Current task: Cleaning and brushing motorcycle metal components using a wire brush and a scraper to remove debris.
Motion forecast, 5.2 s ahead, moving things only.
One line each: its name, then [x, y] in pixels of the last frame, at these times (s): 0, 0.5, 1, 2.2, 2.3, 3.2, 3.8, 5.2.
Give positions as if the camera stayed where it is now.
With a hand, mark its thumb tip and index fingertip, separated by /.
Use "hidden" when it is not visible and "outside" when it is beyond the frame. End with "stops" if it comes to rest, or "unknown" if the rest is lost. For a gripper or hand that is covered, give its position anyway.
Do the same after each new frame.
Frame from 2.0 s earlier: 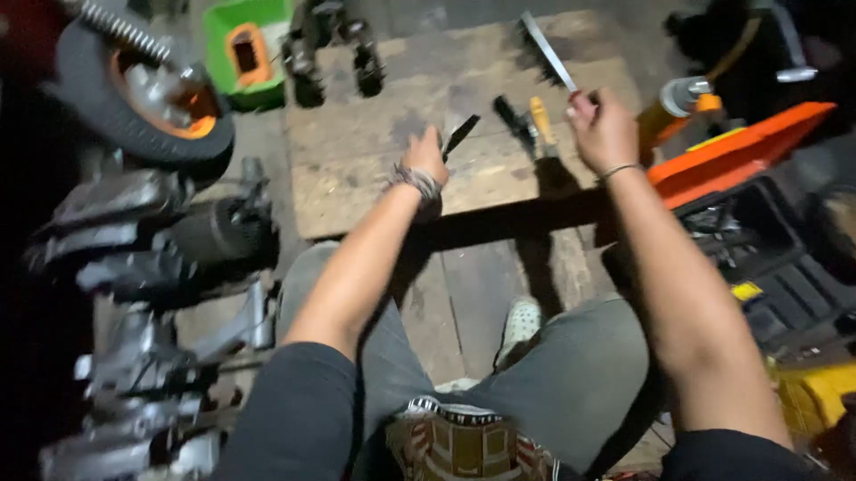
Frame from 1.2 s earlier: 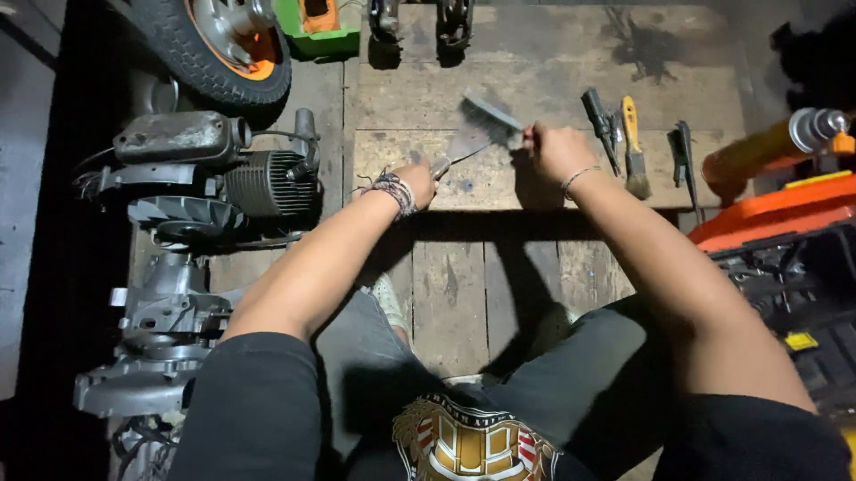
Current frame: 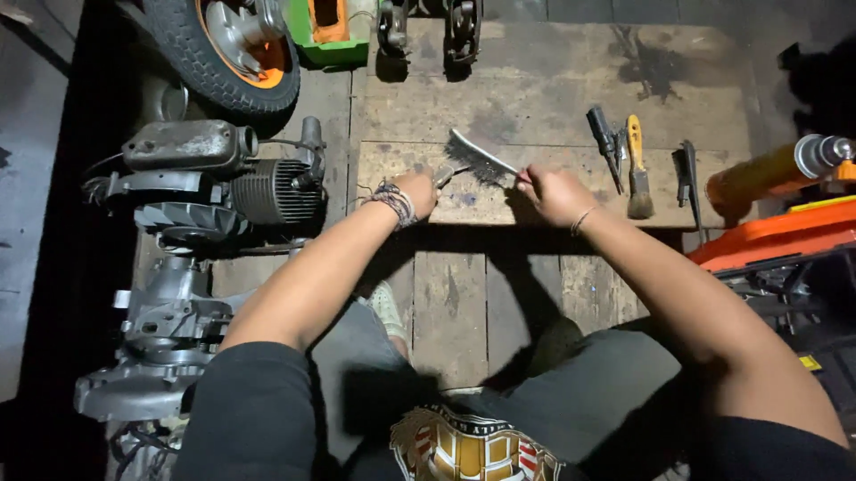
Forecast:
wire brush with red handle: [492, 160] [530, 135] [504, 169] [512, 133] [487, 157] [511, 136] [569, 106] [524, 163]
metal scraper: [449, 170] [462, 161] [456, 168] [462, 160] [456, 165] [462, 160] [463, 161] [475, 181]
left hand: [436, 193]/[426, 186] [442, 192]/[428, 192] [443, 193]/[429, 190] [440, 194]/[432, 180] [441, 199]/[432, 180] [443, 188]/[433, 176] [438, 194]/[433, 167] [451, 198]/[443, 202]
right hand: [518, 186]/[527, 184] [545, 163]/[557, 163] [523, 202]/[532, 201] [525, 168]/[538, 169] [510, 187]/[519, 187] [530, 170]/[540, 170] [582, 143]/[595, 145] [551, 201]/[558, 201]

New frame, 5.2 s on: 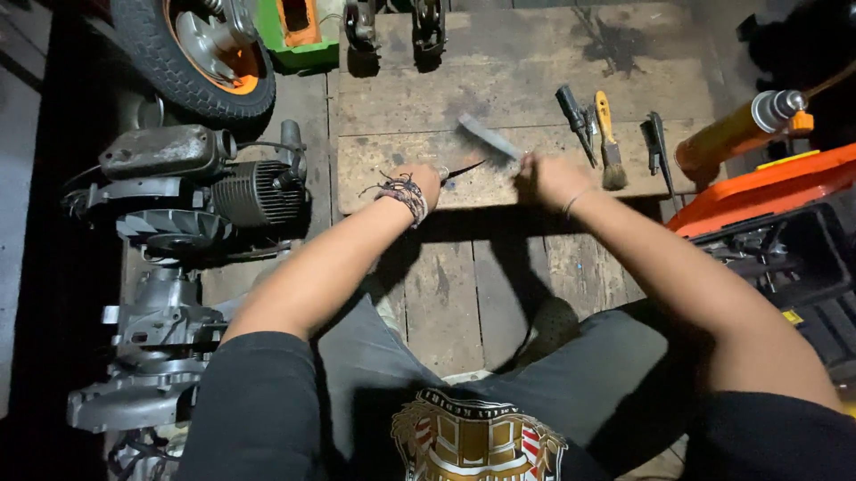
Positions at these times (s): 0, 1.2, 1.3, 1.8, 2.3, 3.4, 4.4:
wire brush with red handle: [498, 143] [496, 153] [513, 143] [500, 143] [512, 136] [490, 81] [555, 148]
metal scraper: [452, 166] [449, 163] [455, 158] [392, 103] [347, 111] [310, 126] [400, 132]
left hand: [431, 184]/[423, 189] [434, 181]/[425, 182] [433, 183]/[423, 182] [384, 132]/[365, 142] [337, 136]/[322, 149] [303, 150]/[285, 159] [390, 150]/[369, 160]
right hand: [527, 178]/[533, 178] [523, 182]/[532, 180] [535, 172]/[541, 170] [531, 165]/[541, 173] [532, 167]/[545, 164] [503, 110]/[504, 111] [576, 182]/[583, 181]

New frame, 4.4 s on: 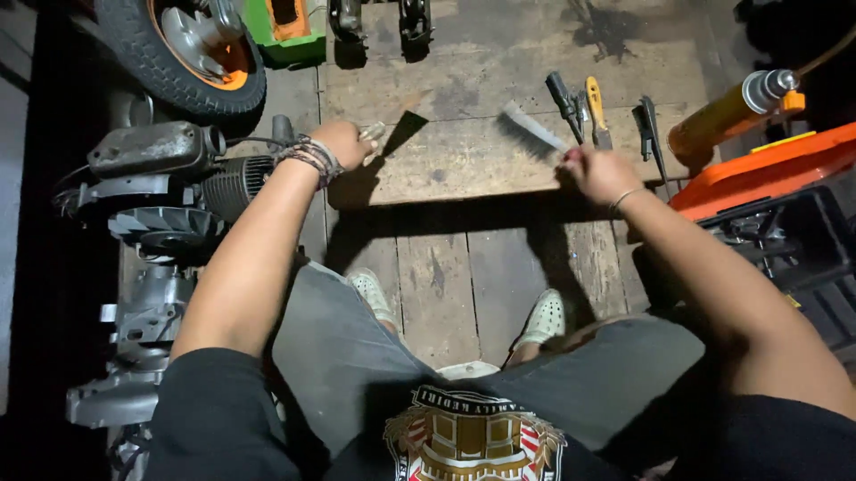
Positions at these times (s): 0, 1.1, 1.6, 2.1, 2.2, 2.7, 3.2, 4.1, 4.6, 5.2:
wire brush with red handle: [543, 135] [541, 65] [544, 53] [512, 84] [484, 114] [473, 156] [384, 172] [363, 125] [413, 131] [432, 124]
metal scraper: [385, 123] [375, 108] [377, 104] [383, 106] [380, 107] [337, 108] [280, 135] [286, 116] [308, 119] [355, 94]
left hand: [375, 142]/[355, 152] [362, 134]/[349, 139] [366, 126]/[352, 137] [369, 129]/[357, 141] [367, 132]/[354, 142] [325, 132]/[314, 143] [280, 154]/[267, 163] [282, 145]/[273, 158] [301, 140]/[293, 155] [347, 122]/[337, 134]
right hand: [565, 170]/[573, 168] [545, 96]/[556, 107] [547, 86]/[555, 90] [524, 117]/[530, 122] [505, 140]/[513, 141] [502, 174]/[509, 171] [412, 182]/[424, 181] [392, 136]/[406, 135] [445, 146]/[457, 145] [462, 139]/[473, 136]

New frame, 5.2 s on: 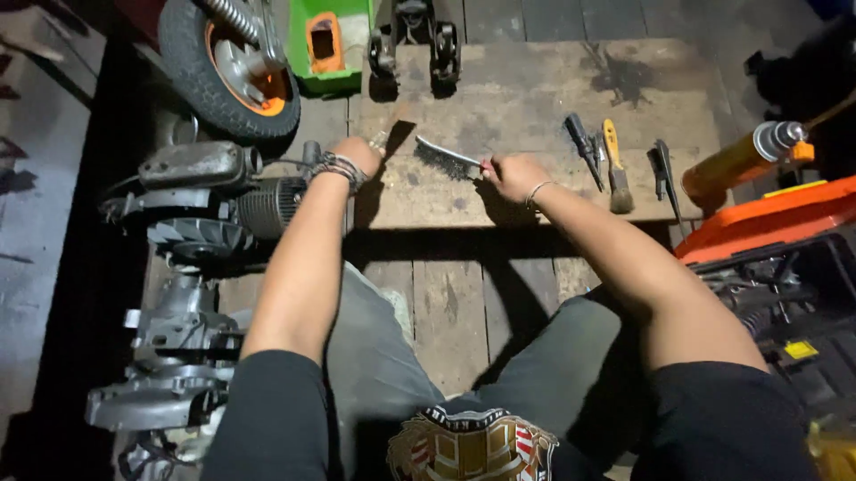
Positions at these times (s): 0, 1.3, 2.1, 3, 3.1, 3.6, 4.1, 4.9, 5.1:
wire brush with red handle: [457, 158] [619, 166] [627, 183] [641, 205] [636, 202] [638, 215] [646, 215] [600, 198] [608, 174]
metal scraper: [388, 127] [517, 174] [548, 189] [537, 169] [538, 172] [536, 170] [575, 162] [560, 154] [548, 163]
left hand: [378, 151]/[368, 162] [505, 185]/[485, 181] [520, 192]/[508, 183] [509, 188]/[494, 182] [511, 191]/[497, 178] [507, 182]/[496, 179] [548, 184]/[539, 173] [540, 176]/[528, 166] [524, 180]/[514, 171]
right hand: [485, 173]/[494, 171] [650, 195]/[671, 184] [651, 209]/[675, 200] [668, 242]/[690, 233] [662, 242]/[686, 240] [636, 254]/[646, 247] [634, 256]/[652, 250] [585, 244]/[599, 234] [596, 217]/[605, 214]

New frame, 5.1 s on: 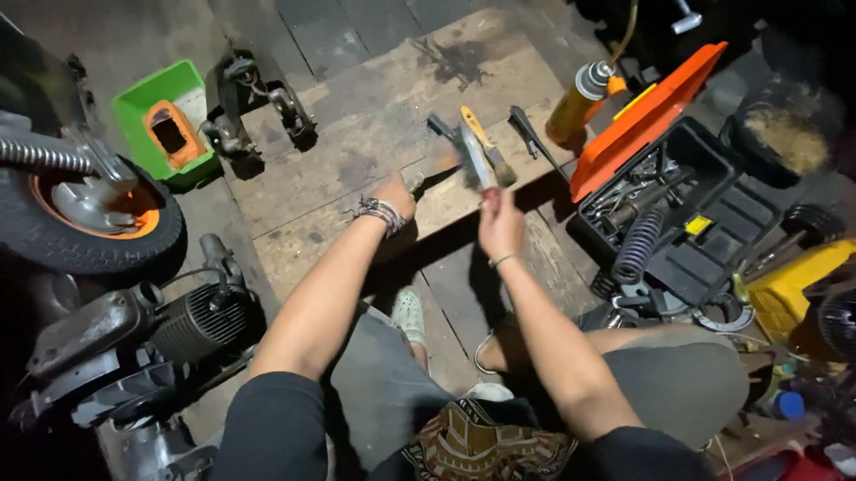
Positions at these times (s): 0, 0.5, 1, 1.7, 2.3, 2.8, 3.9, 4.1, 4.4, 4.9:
wire brush with red handle: [479, 163] [435, 159] [464, 143] [449, 135] [458, 159] [449, 162] [469, 149] [464, 156] [437, 160] [465, 110]
metal scraper: [427, 172] [408, 162] [400, 161] [409, 161] [406, 173] [409, 170] [400, 155] [404, 155] [402, 160] [394, 149]
left hand: [413, 197]/[401, 191] [394, 189]/[379, 177] [384, 189]/[369, 174] [397, 187]/[386, 177] [392, 200]/[378, 167] [391, 193]/[382, 178] [388, 176]/[373, 169] [394, 175]/[379, 164] [395, 182]/[378, 168] [380, 177]/[368, 158]
right hand: [486, 204]/[493, 197] [451, 204]/[456, 196] [469, 183]/[473, 179] [456, 181]/[462, 167] [465, 204]/[468, 199] [461, 200]/[464, 200] [471, 192]/[479, 189] [466, 196]/[472, 195] [452, 200]/[458, 200] [474, 157]/[482, 148]

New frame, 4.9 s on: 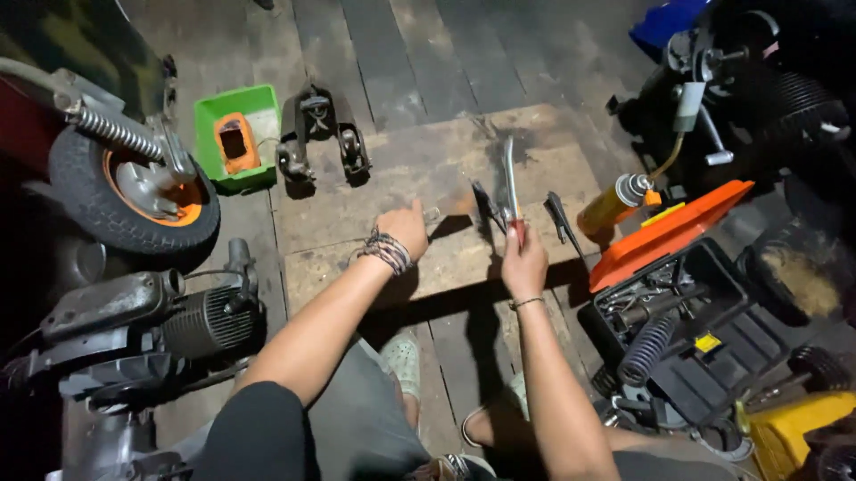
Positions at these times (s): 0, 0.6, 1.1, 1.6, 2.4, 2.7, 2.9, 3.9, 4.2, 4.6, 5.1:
wire brush with red handle: [511, 191] [509, 215] [519, 204] [502, 202] [493, 198] [497, 196] [471, 208] [472, 218] [478, 226] [491, 214] [472, 212]
metal scraper: [440, 210] [445, 211] [436, 202] [443, 200] [433, 207] [428, 193] [428, 200] [429, 222] [422, 211] [421, 206] [420, 214]
left hand: [422, 232]/[414, 213] [421, 235]/[417, 215] [411, 222]/[405, 210] [422, 222]/[414, 209] [411, 225]/[402, 213] [408, 216]/[397, 205] [410, 218]/[399, 208] [424, 238]/[401, 240] [410, 227]/[400, 233] [402, 220]/[395, 235] [408, 230]/[396, 234]
right hand: [511, 233]/[519, 227] [511, 243]/[511, 243] [515, 246]/[519, 244] [497, 250]/[497, 244] [484, 242]/[486, 238] [486, 243]/[487, 240] [473, 245]/[474, 245] [477, 258]/[480, 257] [485, 259]/[484, 263] [493, 250]/[497, 246] [476, 255]/[476, 252]

